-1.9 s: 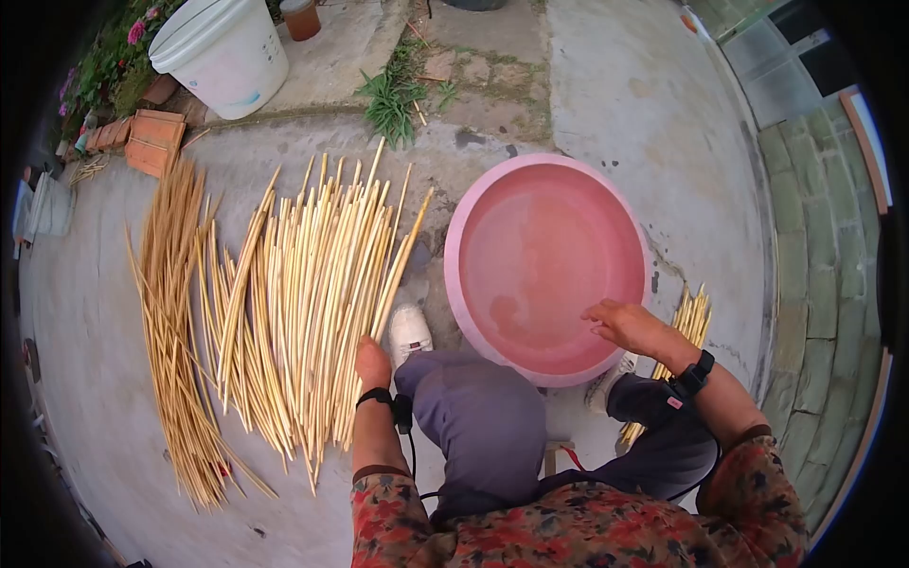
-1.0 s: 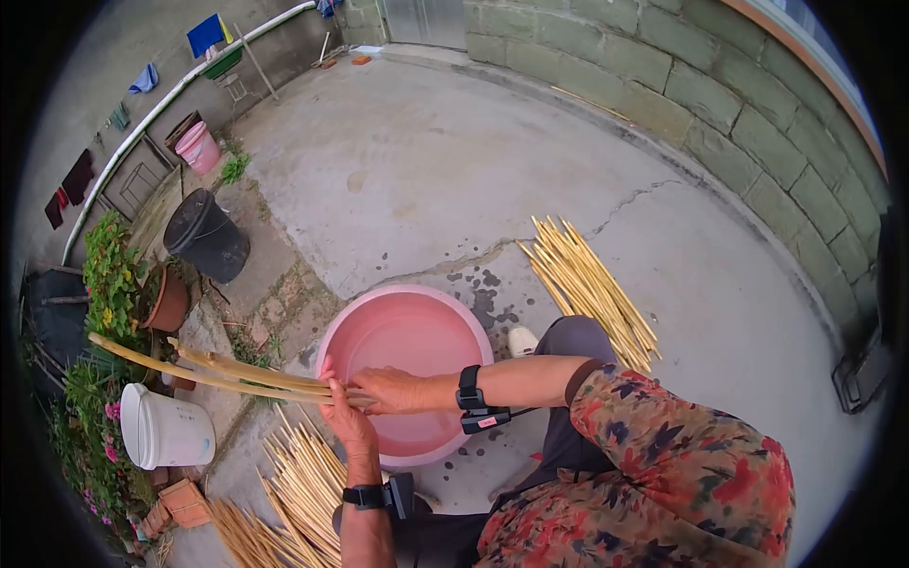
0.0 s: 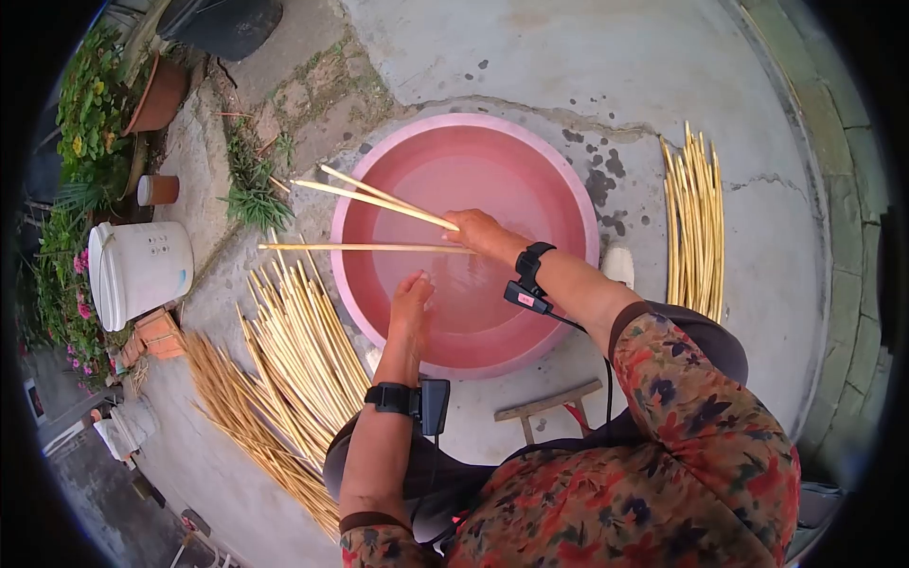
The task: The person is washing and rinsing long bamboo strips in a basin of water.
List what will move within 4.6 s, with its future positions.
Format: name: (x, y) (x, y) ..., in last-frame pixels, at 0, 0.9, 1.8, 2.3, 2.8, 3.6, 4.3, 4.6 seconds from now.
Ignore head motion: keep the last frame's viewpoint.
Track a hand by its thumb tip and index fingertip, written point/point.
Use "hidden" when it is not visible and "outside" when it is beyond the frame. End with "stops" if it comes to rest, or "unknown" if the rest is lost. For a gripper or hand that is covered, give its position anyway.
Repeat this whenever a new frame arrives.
small bunch of bamboo strips: (391, 222) (383, 256) (376, 235) (332, 244) (371, 253) (372, 253) (338, 283) (348, 261)
left hand: (426, 277)/(422, 273) (398, 248)/(395, 244) (394, 237)/(403, 234) (325, 234)/(334, 228) (384, 248)/(381, 240) (404, 241)/(402, 236) (351, 304)/(356, 285) (361, 298)/(368, 280)
right hand: (447, 240)/(445, 227) (491, 188)/(490, 185) (418, 263)/(416, 253) (480, 264)/(485, 267) (459, 211)/(454, 215) (439, 260)/(414, 239) (383, 321)/(389, 314) (406, 318)/(412, 310)

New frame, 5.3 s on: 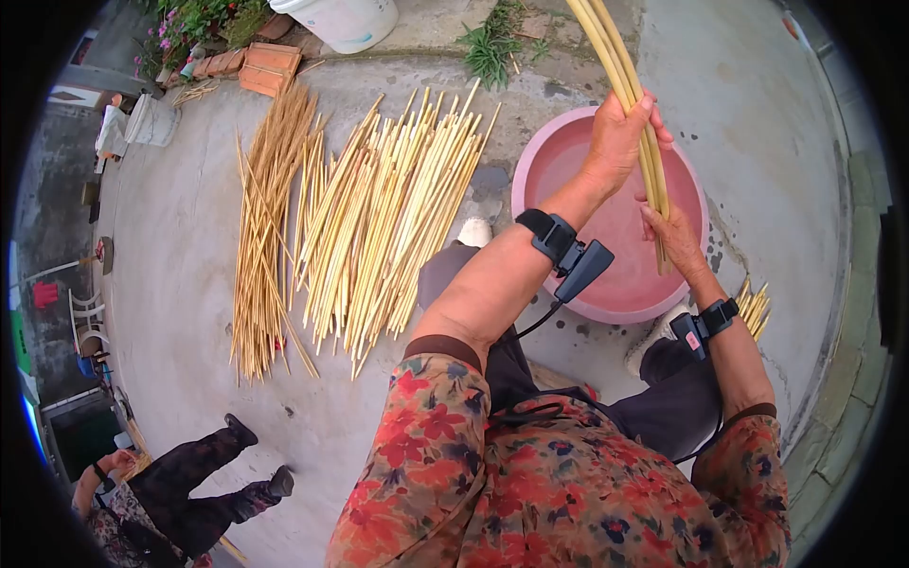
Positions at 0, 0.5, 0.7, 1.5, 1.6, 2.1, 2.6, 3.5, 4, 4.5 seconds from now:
small bunch of bamboo strips: (635, 111) (617, 96) (598, 99) (628, 103) (623, 103) (629, 94) (630, 97) (623, 76) (539, 72) (614, 113)
left hand: (649, 100)/(650, 103) (655, 112)/(645, 121) (639, 98)/(630, 105) (656, 135)/(645, 134) (647, 140)/(636, 136) (646, 118)/(640, 120) (640, 107)/(640, 117) (647, 107)/(649, 126) (572, 68)/(584, 72) (652, 119)/(652, 104)
right hand: (641, 209)/(636, 204) (628, 198)/(630, 190) (627, 226)/(629, 217) (647, 204)/(637, 195) (645, 201)/(636, 193) (633, 199)/(628, 203) (632, 231)/(628, 220) (632, 232)/(634, 222) (685, 217)/(677, 211) (650, 208)/(638, 207)

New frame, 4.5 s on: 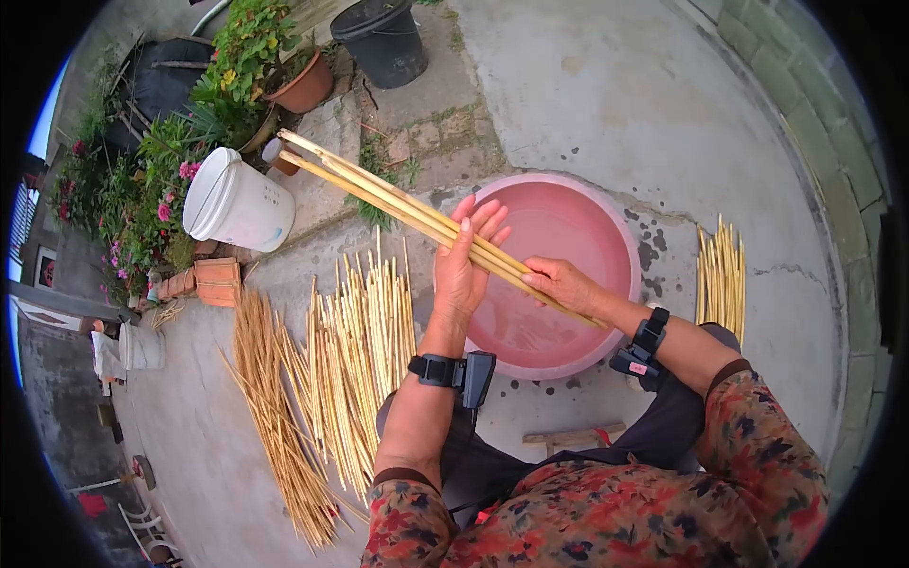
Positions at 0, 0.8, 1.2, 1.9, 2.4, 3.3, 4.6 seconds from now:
small bunch of bamboo strips: (443, 230) (464, 236) (468, 251) (602, 206) (531, 232) (428, 260) (477, 243)
left hand: (465, 218)/(469, 196) (465, 213)/(476, 217) (407, 216)/(422, 220) (503, 239)/(528, 236) (532, 223)/(524, 205) (363, 225)/(373, 222) (492, 229)/(496, 231)
right hand: (524, 279)/(517, 281) (524, 301)/(533, 296) (571, 288)/(569, 266) (621, 181)/(602, 187) (532, 250)/(529, 252) (545, 311)/(550, 308) (518, 263)/(526, 256)

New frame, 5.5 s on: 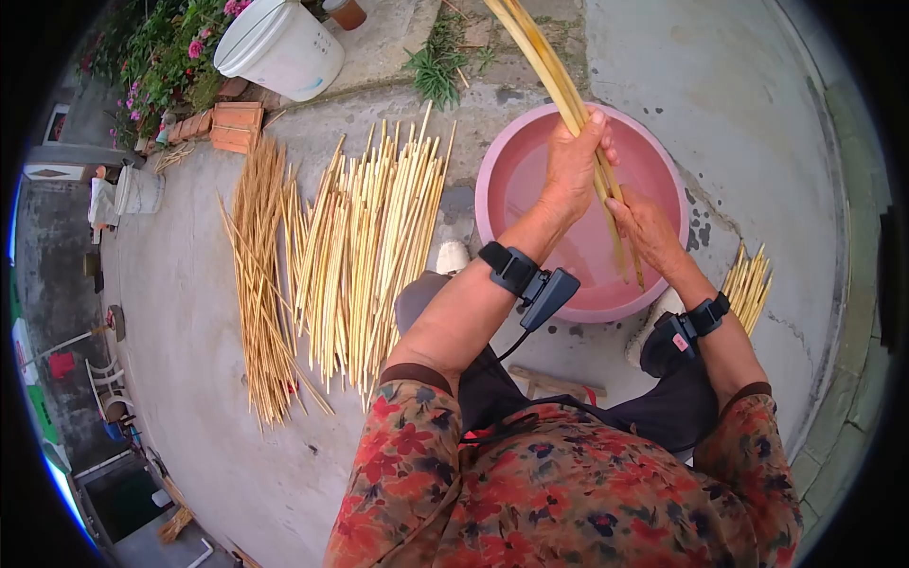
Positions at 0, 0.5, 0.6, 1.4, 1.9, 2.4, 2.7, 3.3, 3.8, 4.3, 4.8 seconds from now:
small bunch of bamboo strips: (577, 121) (564, 133) (550, 132) (535, 148) (550, 152) (512, 125) (537, 125) (494, 131) (520, 141) (536, 125) (479, 118)
left hand: (589, 112)/(593, 122) (586, 120)/(595, 137) (579, 117)/(589, 137) (486, 86)/(501, 84) (502, 81)/(517, 85) (542, 112)/(548, 124) (564, 123)/(567, 117) (525, 141)/(522, 141) (535, 149)/(540, 155) (568, 124)/(577, 127) (513, 106)/(518, 111)
right hand: (602, 209)/(608, 218) (593, 189)/(587, 211) (590, 189)/(580, 208) (629, 231)/(614, 248) (620, 239)/(608, 257) (582, 225)/(588, 205) (583, 217)/(580, 214) (646, 203)/(646, 201) (550, 162)/(544, 160) (577, 181)/(585, 151) (568, 208)/(562, 211)

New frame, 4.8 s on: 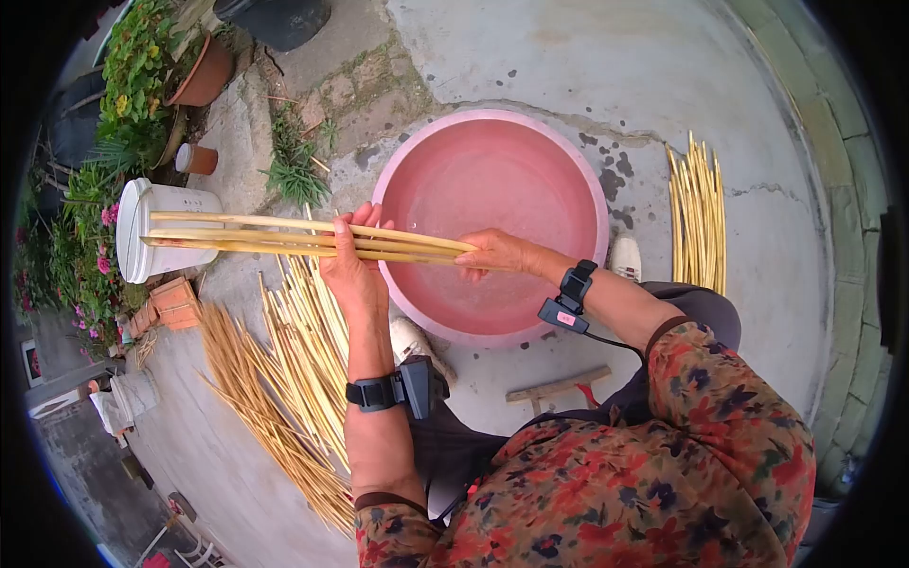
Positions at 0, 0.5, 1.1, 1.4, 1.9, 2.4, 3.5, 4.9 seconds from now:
small bunch of bamboo strips: (324, 240) (366, 228) (329, 252) (351, 252) (330, 250) (353, 223) (542, 232) (365, 212)
left hand: (337, 221)/(348, 214) (361, 208)/(372, 203) (306, 232)/(321, 236) (305, 227)/(317, 210) (303, 232)/(313, 225) (365, 212)/(377, 210) (525, 265)/(522, 230) (397, 206)/(402, 203)
right hand: (460, 257)/(459, 259) (423, 265)/(427, 274) (477, 284)/(475, 284) (497, 274)/(478, 270) (492, 284)/(493, 286) (493, 273)/(498, 249) (593, 221)/(593, 215) (409, 218)/(403, 235)

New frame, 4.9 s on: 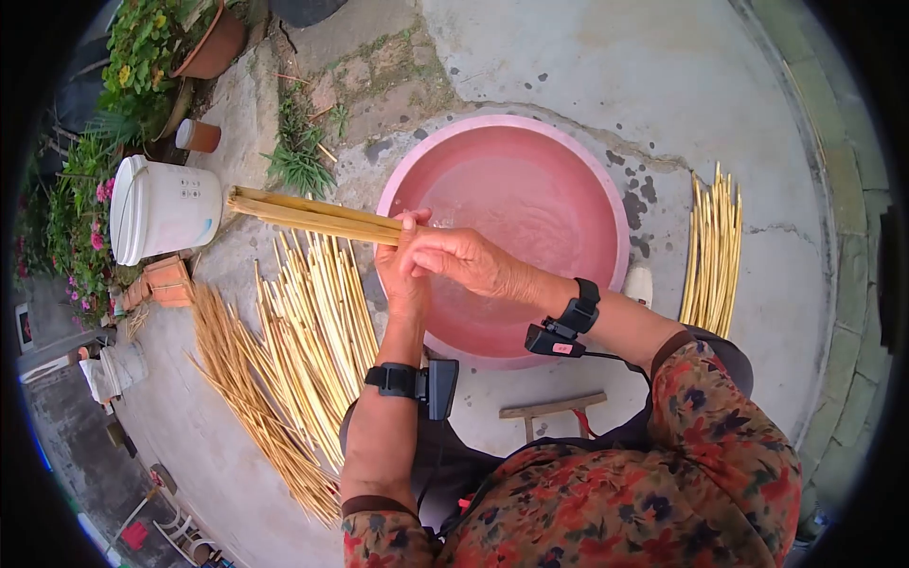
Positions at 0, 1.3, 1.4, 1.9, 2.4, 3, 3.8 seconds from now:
small bunch of bamboo strips: (372, 229) (395, 209) (365, 212) (320, 264) (327, 287) (406, 284) (735, 205)
left hand: (409, 221)/(414, 218) (429, 234)/(433, 230) (415, 234)/(421, 233) (323, 240)/(335, 220) (362, 270)/(365, 241) (457, 247)/(456, 223) (703, 353)/(689, 281)
right hand: (423, 247)/(414, 263) (484, 274)/(489, 266) (484, 280)/(489, 266) (533, 284)/(530, 241) (609, 337)/(597, 276) (788, 322)/(786, 302) (749, 305)/(757, 288)

